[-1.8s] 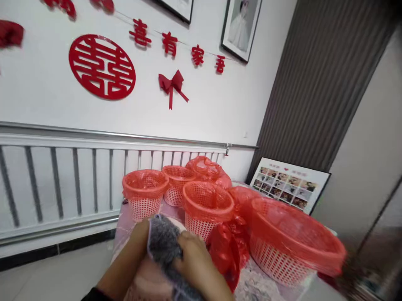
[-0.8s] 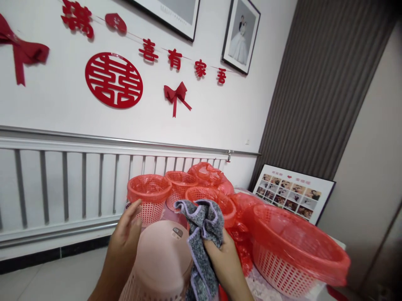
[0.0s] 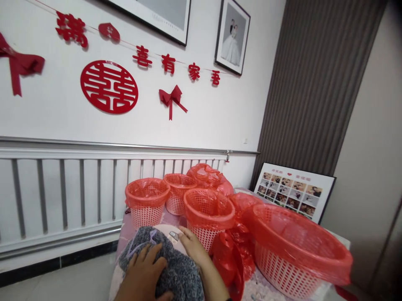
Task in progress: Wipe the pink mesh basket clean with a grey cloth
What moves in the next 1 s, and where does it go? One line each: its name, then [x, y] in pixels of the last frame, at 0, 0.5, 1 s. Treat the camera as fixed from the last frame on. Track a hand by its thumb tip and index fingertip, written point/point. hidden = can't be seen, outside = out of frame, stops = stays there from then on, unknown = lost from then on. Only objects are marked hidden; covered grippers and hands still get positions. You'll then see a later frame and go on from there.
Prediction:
grey cloth: [167, 263] [167, 237] [175, 222]
left hand: [164, 300]/[166, 267] [160, 232]/[161, 228] [167, 216]/[172, 206]

